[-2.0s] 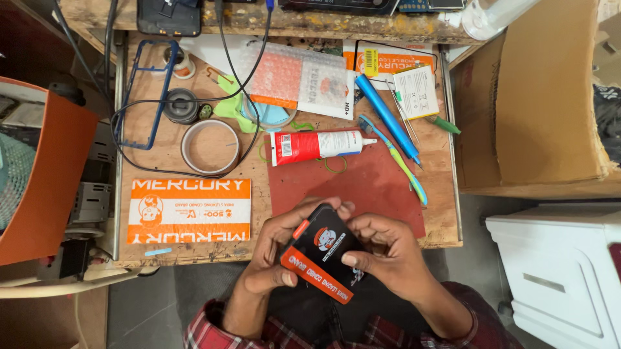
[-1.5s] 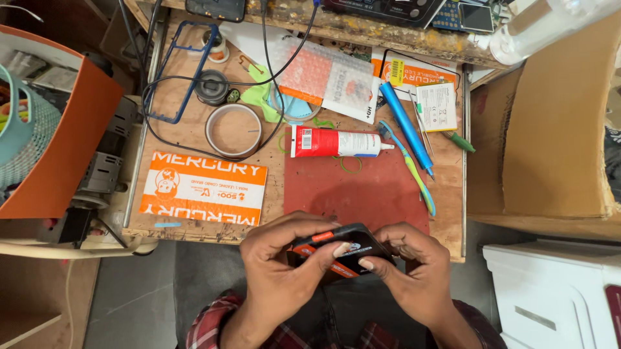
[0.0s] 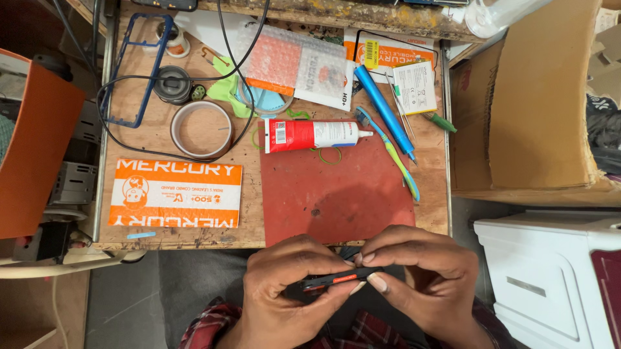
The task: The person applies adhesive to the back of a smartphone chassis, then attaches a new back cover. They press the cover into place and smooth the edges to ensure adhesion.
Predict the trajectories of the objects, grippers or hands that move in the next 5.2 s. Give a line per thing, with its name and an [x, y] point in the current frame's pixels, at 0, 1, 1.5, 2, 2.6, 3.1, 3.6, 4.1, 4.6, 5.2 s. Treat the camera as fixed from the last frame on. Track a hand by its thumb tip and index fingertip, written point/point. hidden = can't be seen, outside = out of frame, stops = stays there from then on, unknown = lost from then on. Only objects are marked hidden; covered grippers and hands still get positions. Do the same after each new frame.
black smartphone with orange-striped screen film: [340, 283] [341, 297] [342, 294] [348, 290] [347, 288] [349, 292] [348, 294] [347, 294] [345, 291] [339, 265]
left hand: [356, 285]/[350, 268] [354, 283]/[347, 267] [353, 275]/[343, 262] [353, 279]/[346, 266] [348, 281]/[344, 266] [349, 279]/[349, 261] [350, 282]/[352, 263] [350, 277]/[350, 260] [348, 274]/[346, 258] [317, 246]/[309, 233]
right hand: [369, 277]/[368, 261] [373, 266]/[368, 254] [371, 257]/[368, 247] [361, 268]/[361, 243] [348, 278]/[359, 269] [356, 278]/[363, 262] [361, 285]/[369, 224] [364, 281]/[369, 248] [363, 279]/[366, 239] [369, 278]/[373, 261]

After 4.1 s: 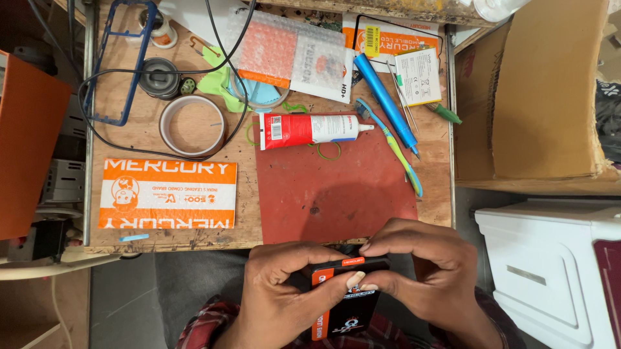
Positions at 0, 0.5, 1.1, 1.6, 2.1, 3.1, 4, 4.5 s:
black smartphone with orange-striped screen film: [347, 298] [345, 295] [338, 266] [349, 281] [352, 284] [357, 286] [339, 289] [328, 269]
left hand: [350, 280]/[350, 263] [348, 277]/[345, 260] [316, 248]/[307, 234] [332, 267]/[322, 253] [335, 276]/[333, 261] [336, 276]/[333, 262] [335, 270]/[332, 258] [328, 246]/[319, 238]
right hand: [364, 284]/[370, 249] [364, 282]/[367, 240] [370, 279]/[373, 261] [374, 289]/[377, 268] [375, 296]/[377, 272] [372, 293]/[376, 276] [347, 294]/[335, 249] [346, 294]/[344, 244]

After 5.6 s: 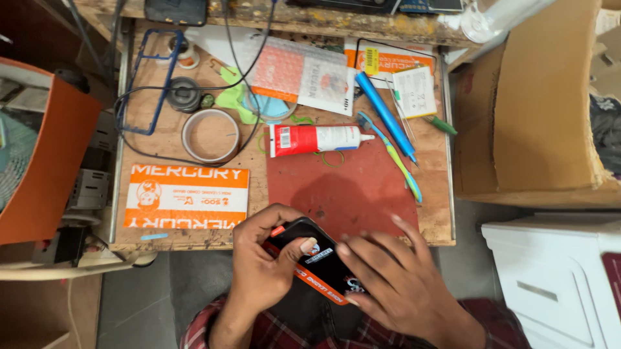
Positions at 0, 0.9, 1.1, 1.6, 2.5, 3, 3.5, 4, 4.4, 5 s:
black smartphone with orange-striped screen film: [320, 262] [313, 260] [321, 265] [314, 266] [312, 270] [319, 273] [318, 274] [315, 274] [314, 274] [319, 285]
left hand: [315, 237]/[308, 230] [309, 234]/[303, 225] [317, 241]/[313, 232] [311, 240]/[307, 231] [312, 244]/[306, 234] [316, 248]/[313, 237] [316, 249]/[311, 239] [313, 250]/[310, 239] [311, 251]/[306, 241] [320, 258]/[315, 248]
right hand: [348, 295]/[345, 244] [351, 307]/[350, 255] [339, 293]/[338, 237] [333, 290]/[335, 235] [321, 295]/[326, 232] [323, 296]/[326, 231] [323, 300]/[326, 232] [317, 299]/[321, 229] [324, 305]/[328, 237] [321, 302]/[328, 231]

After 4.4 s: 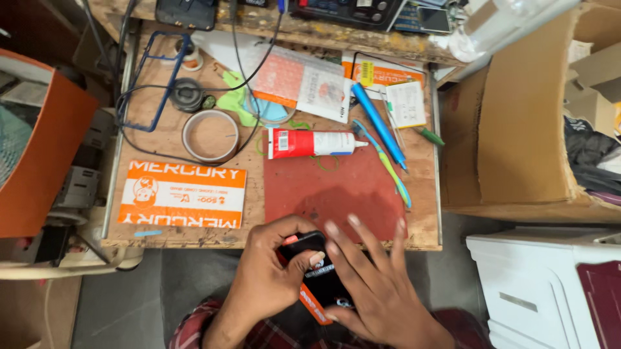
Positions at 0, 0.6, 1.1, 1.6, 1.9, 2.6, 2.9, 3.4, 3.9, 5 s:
black smartphone with orange-striped screen film: [318, 277] [324, 287] [326, 294] [323, 292] [315, 283] [312, 285] [306, 279] [319, 285] [337, 288] [359, 303]
left hand: [317, 255]/[314, 244] [326, 262]/[322, 251] [330, 268]/[326, 257] [328, 267]/[325, 256] [312, 258]/[309, 251] [309, 260]/[304, 253] [300, 255]/[293, 246] [290, 279]/[280, 262] [290, 283]/[285, 267] [377, 316]/[374, 283]
right hand: [326, 310]/[334, 243] [324, 305]/[336, 235] [332, 315]/[343, 248] [329, 316]/[341, 251] [343, 344]/[351, 287] [328, 324]/[332, 262] [354, 335]/[356, 299] [361, 303]/[368, 286] [383, 299]/[385, 283] [381, 300]/[382, 286]

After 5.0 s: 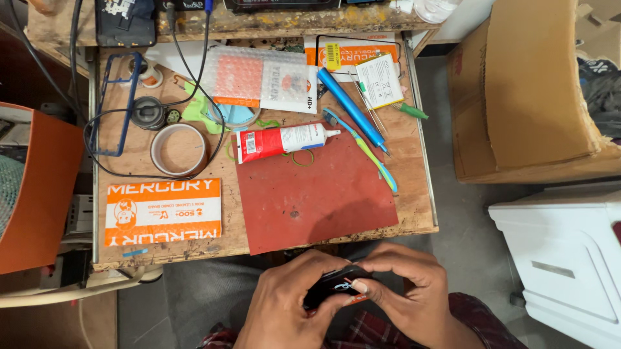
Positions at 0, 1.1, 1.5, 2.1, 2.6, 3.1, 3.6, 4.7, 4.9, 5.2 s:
black smartphone with orange-striped screen film: [332, 289] [334, 290] [310, 271] [283, 206] stops
left hand: [349, 300]/[343, 267] [351, 287]/[339, 266] [338, 250]/[328, 236] [318, 196]/[310, 179] [318, 197]/[310, 183] [318, 196]/[309, 180] stops
right hand: [356, 283]/[356, 268] [355, 273]/[354, 259] [356, 232]/[350, 214] [330, 197]/[320, 167] [330, 195]/[328, 166] [323, 199]/[322, 163] [316, 203]/[316, 161] [323, 221]/[327, 172] [320, 209]/[324, 162] [319, 214]/[326, 167]

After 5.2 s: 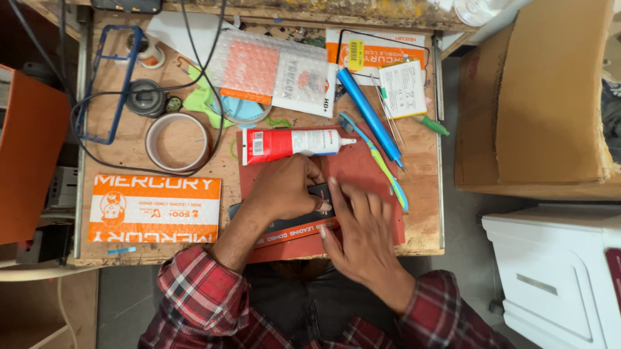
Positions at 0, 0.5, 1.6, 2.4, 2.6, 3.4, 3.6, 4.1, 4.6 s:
right hand: [323, 230]/[336, 182] [324, 219]/[329, 174] [319, 225]/[335, 178] [319, 256]/[341, 203] [324, 257]/[340, 204] [322, 242]/[339, 191] [327, 256]/[341, 205] stops

